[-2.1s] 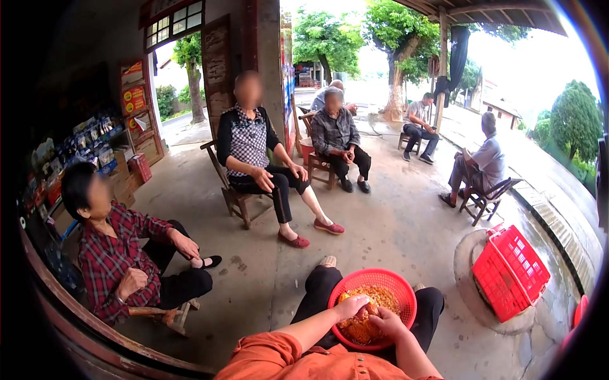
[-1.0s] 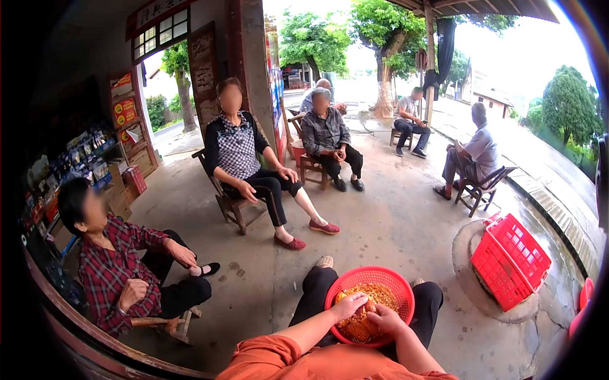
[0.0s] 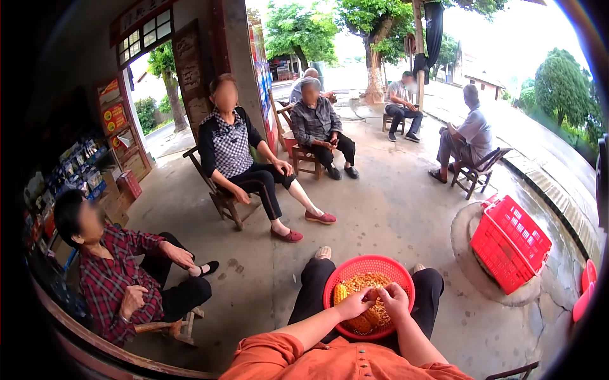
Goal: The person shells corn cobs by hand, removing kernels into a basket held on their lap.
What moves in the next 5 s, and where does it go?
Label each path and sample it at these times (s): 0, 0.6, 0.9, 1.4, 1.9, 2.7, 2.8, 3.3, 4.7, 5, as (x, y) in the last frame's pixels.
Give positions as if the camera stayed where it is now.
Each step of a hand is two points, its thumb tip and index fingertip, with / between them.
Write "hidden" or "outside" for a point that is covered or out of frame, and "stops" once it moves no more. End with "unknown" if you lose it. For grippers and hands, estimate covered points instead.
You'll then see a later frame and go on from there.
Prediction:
mostly stripped corn cob: (372, 294) (374, 293) (374, 295) (373, 296) (375, 295) (375, 294) (375, 294) (374, 297) (432, 364) (425, 372)
right hand: (380, 290)/(382, 291) (381, 290)/(384, 291) (381, 291)/(384, 293) (384, 291)/(385, 290) (387, 286)/(386, 288) (386, 290)/(385, 289) (388, 288)/(387, 288) (383, 289)/(379, 294) (436, 361)/(437, 361) (428, 373)/(435, 371)

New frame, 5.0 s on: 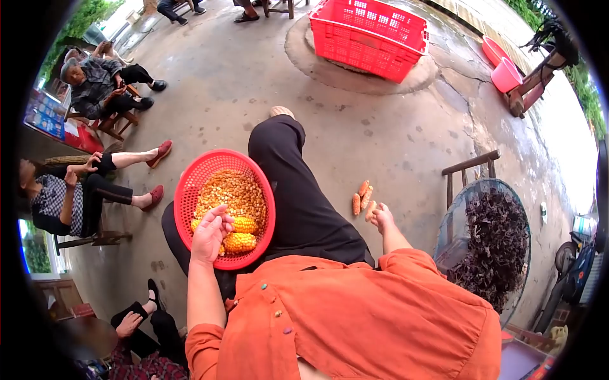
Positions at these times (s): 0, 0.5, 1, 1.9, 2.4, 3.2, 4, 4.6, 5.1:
yellow corn cob: (243, 225) (243, 225) (238, 225) (188, 211) (194, 209) (202, 210) (204, 210) (196, 212) (199, 213)
left hand: (218, 219)/(224, 207) (189, 218)/(190, 207) (182, 221)/(183, 213) (190, 218)/(183, 201) (199, 219)/(188, 199) (208, 217)/(194, 202) (210, 218)/(200, 202) (197, 220)/(191, 204) (201, 218)/(197, 204)
right hand: (373, 211)/(379, 201) (354, 194)/(352, 194) (247, 224)/(235, 220) (196, 198)/(193, 193) (196, 205)/(192, 200) (208, 203)/(207, 201) (210, 203)/(212, 201) (202, 201)/(202, 200) (205, 208)/(205, 204)

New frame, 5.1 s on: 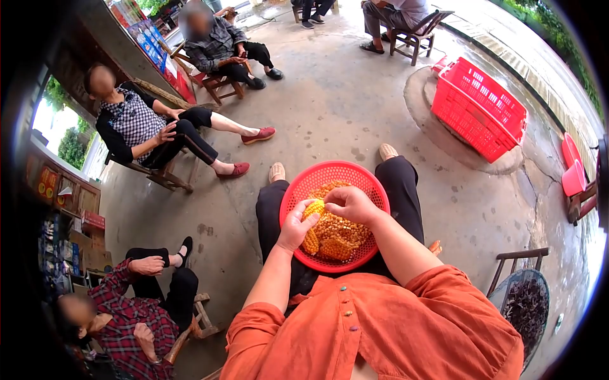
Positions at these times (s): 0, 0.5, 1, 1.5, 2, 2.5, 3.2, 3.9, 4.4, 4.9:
left hand: (318, 214)/(318, 201) (317, 212)/(318, 203) (313, 211)/(317, 202) (313, 210)/(318, 204) (300, 204)/(312, 202) (302, 204)/(311, 203) (307, 206)/(315, 206) (316, 209)/(321, 208) (301, 205)/(308, 204) (300, 201)/(310, 204)

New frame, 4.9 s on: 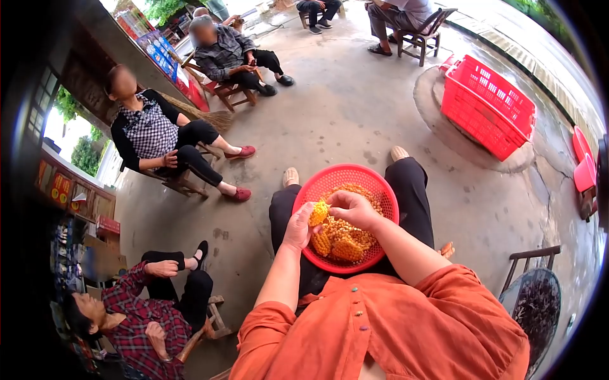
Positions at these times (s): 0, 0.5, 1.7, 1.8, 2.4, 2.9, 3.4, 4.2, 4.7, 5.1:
yellow corn cob: (319, 212) (321, 214) (323, 217) (322, 218) (319, 212) (329, 204) (333, 207) (333, 212) stops
left hand: (310, 203)/(320, 207) (312, 205)/(322, 208) (319, 208)/(329, 209) (318, 208)/(327, 209) (314, 208)/(318, 203) (320, 204)/(328, 194) (321, 211)/(321, 200) (323, 215)/(321, 208) stops
right hand: (330, 211)/(327, 203) (333, 210)/(332, 208) (337, 209)/(337, 208) (335, 210)/(334, 209) (331, 211)/(329, 205) (328, 216)/(326, 195) (336, 219)/(327, 198) (340, 220)/(328, 206) stops

